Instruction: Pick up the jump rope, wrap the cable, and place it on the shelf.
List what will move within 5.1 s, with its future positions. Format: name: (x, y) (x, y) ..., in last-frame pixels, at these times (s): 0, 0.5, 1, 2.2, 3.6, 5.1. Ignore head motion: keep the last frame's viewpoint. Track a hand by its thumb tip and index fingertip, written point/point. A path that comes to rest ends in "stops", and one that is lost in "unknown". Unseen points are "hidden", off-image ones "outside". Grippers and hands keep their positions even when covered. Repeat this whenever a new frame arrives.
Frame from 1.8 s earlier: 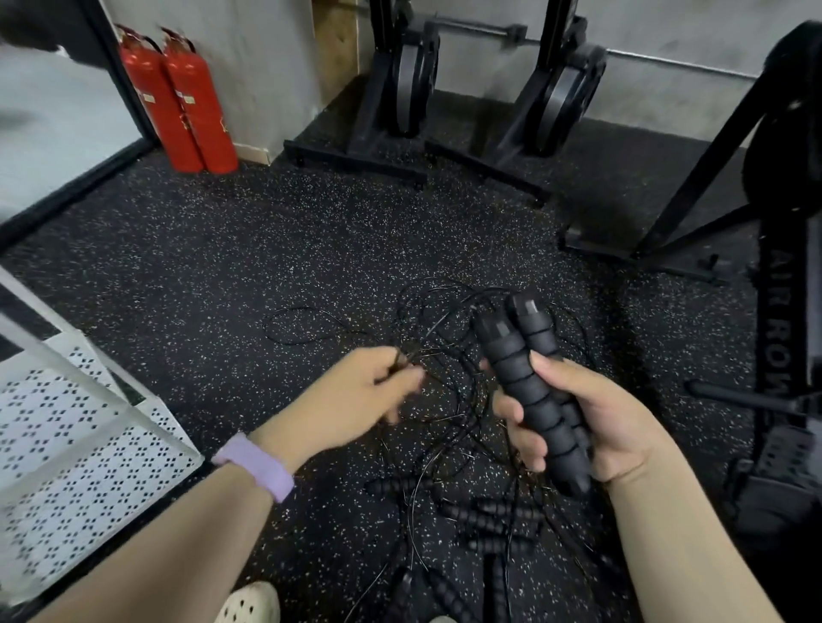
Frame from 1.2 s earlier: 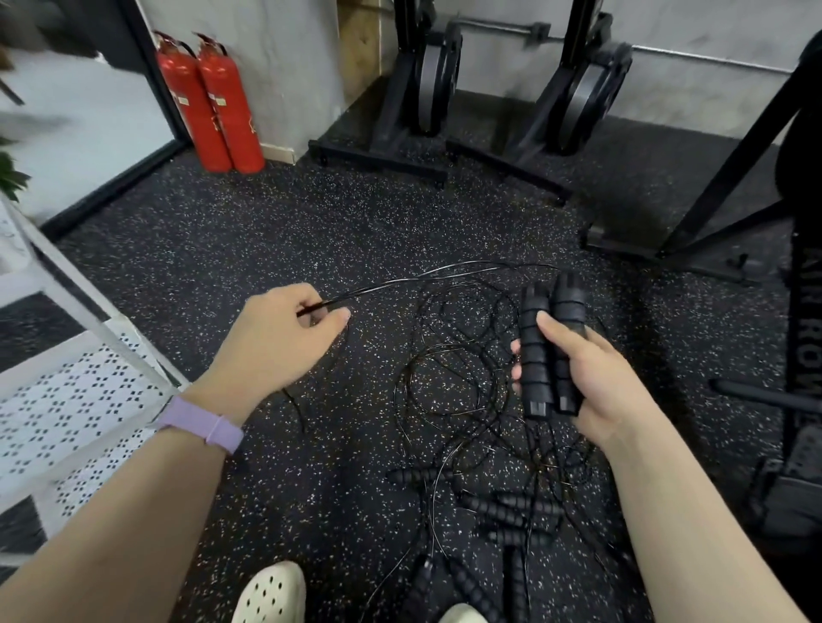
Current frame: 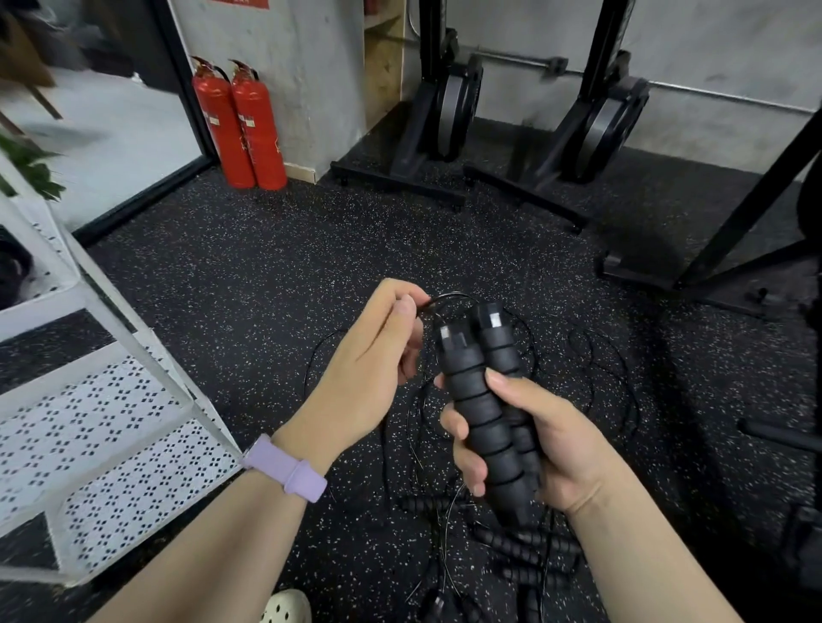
black jump rope with foam handles: (491, 411) (465, 422) (465, 415) (485, 373) (510, 389) (498, 397)
left hand: (407, 297)/(432, 310) (475, 348)/(455, 360) (479, 342)/(441, 339) (430, 354)/(428, 385) (416, 365)/(376, 396) (450, 359)/(470, 364)
right hand: (472, 381)/(427, 389) (444, 385)/(414, 417) (461, 376)/(405, 422) (486, 371)/(443, 359) (475, 392)/(494, 367) (469, 425)/(464, 395)

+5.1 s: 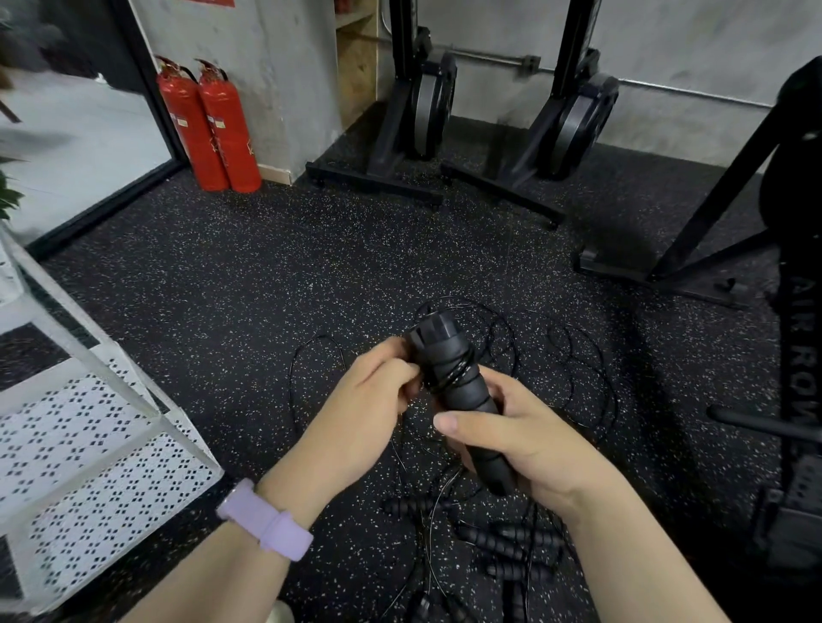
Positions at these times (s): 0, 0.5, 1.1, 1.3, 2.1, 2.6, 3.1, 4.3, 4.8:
black jump rope with foam handles: (462, 398) (442, 398) (429, 411) (424, 405) (446, 365) (493, 367) (443, 446) (401, 412) (394, 395)
left hand: (416, 361)/(436, 366) (449, 354)/(452, 381) (417, 332)/(417, 374) (398, 329)/(418, 361) (385, 336)/(386, 400) (379, 345)/(352, 387) (400, 383)/(373, 417) (388, 378)/(406, 401) (380, 355)/(411, 386)
right hand: (432, 429)/(426, 399) (406, 420)/(405, 357) (421, 441)/(402, 359) (429, 441)/(398, 350) (434, 399)/(454, 303) (483, 387)/(509, 309) (455, 483)/(445, 398) (415, 469)/(382, 431) (403, 446)/(374, 361)

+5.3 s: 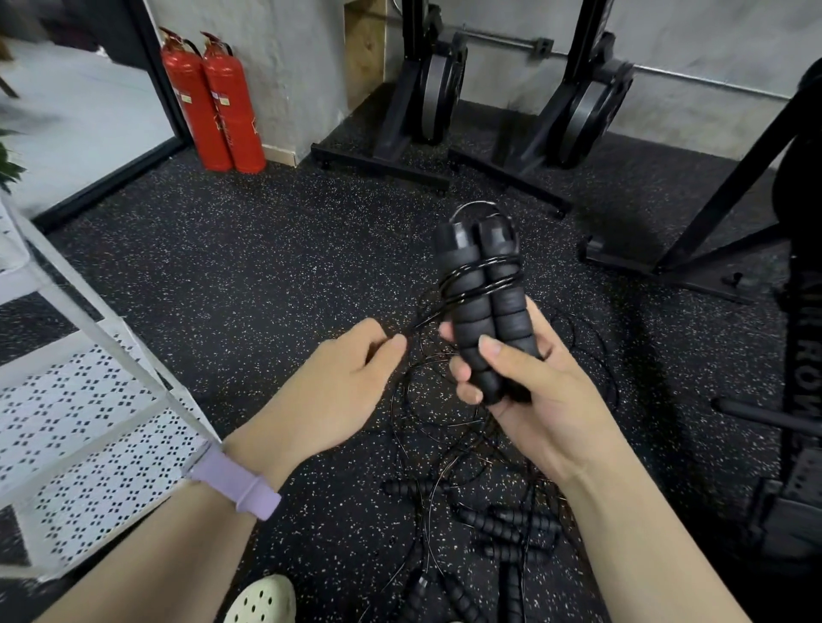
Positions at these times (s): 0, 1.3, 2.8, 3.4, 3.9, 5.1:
black jump rope with foam handles: (485, 308) (425, 436) (454, 315) (502, 341) (442, 421) (407, 379)
left hand: (402, 336)/(392, 367) (418, 358)/(386, 383) (403, 313)/(400, 362) (415, 341)/(378, 379) (433, 384)/(403, 396) (396, 344)/(419, 353)
right hand: (474, 348)/(461, 294) (458, 453)/(395, 398) (445, 360)/(432, 318) (496, 364)/(515, 344) (455, 444)/(453, 421) (424, 426)/(407, 320)

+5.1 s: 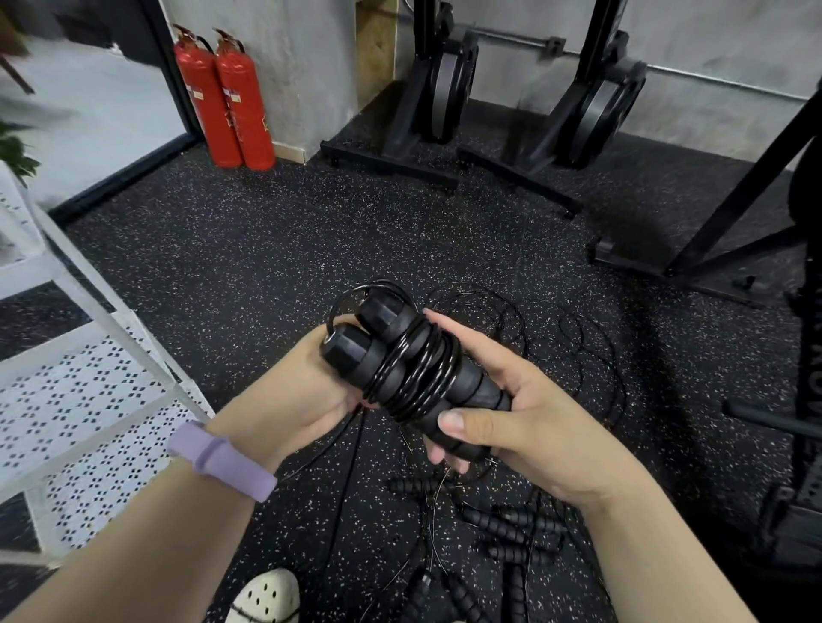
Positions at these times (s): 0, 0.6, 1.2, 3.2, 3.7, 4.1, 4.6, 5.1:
black jump rope with foam handles: (417, 374) (471, 314) (499, 319) (430, 352) (427, 344) (501, 311) (469, 333) (472, 338)
left hand: (407, 339)/(430, 348) (417, 324)/(410, 357) (423, 334)/(398, 368) unknown
right hand: (435, 421)/(419, 314) (474, 353)/(457, 307) (494, 347)/(515, 298) (442, 390)/(423, 299) (439, 378)/(418, 301) (495, 330)/(497, 282) (470, 360)/(484, 290) (480, 373)/(485, 294)

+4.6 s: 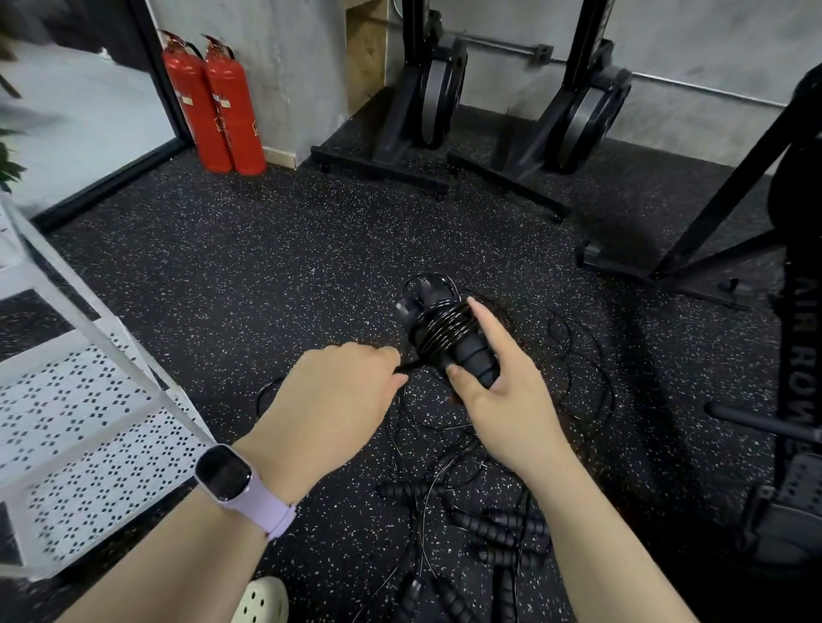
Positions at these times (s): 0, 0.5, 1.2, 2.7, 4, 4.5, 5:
black jump rope with foam handles: (451, 338) (454, 343) (400, 379) (403, 412) (399, 387) (419, 363) (421, 380)
left hand: (405, 362)/(386, 369) (401, 371)/(383, 380) (371, 314)/(409, 329) (420, 310)/(429, 300) (388, 303)/(406, 279) (416, 292)/(412, 246) (424, 301)/(426, 274)
right hand: (452, 364)/(465, 296) (463, 377)/(466, 299) (426, 407)/(395, 334) (408, 437)/(404, 404) (423, 400)/(443, 336) (388, 342)/(398, 314) (415, 335)/(399, 333)

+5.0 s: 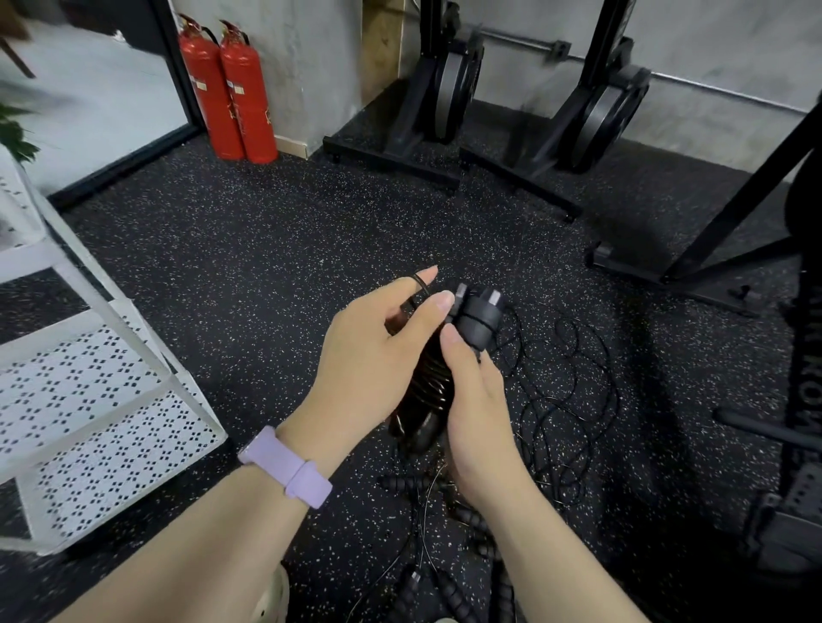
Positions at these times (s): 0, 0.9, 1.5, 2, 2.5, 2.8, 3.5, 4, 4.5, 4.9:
black jump rope with foam handles: (437, 372) (423, 392) (440, 396) (439, 401) (437, 407) (441, 395) (473, 339) (440, 344) (426, 317) (362, 300)
left hand: (444, 293)/(445, 267) (432, 290)/(436, 323) (443, 313)/(442, 315) (428, 291)/(436, 320) (434, 321)/(440, 317) (426, 314)/(442, 316) (425, 329)/(435, 409) (433, 314)/(437, 328) (445, 347)/(370, 245) (349, 302)/(339, 272)
right hand: (433, 327)/(415, 325) (432, 338)/(411, 337) (462, 318)/(433, 334) (450, 316)/(422, 340) (441, 334)/(425, 361) (467, 317)/(425, 331) (492, 298)/(484, 299) (471, 333)/(442, 302) (446, 315)/(434, 297) (387, 303)/(373, 290)

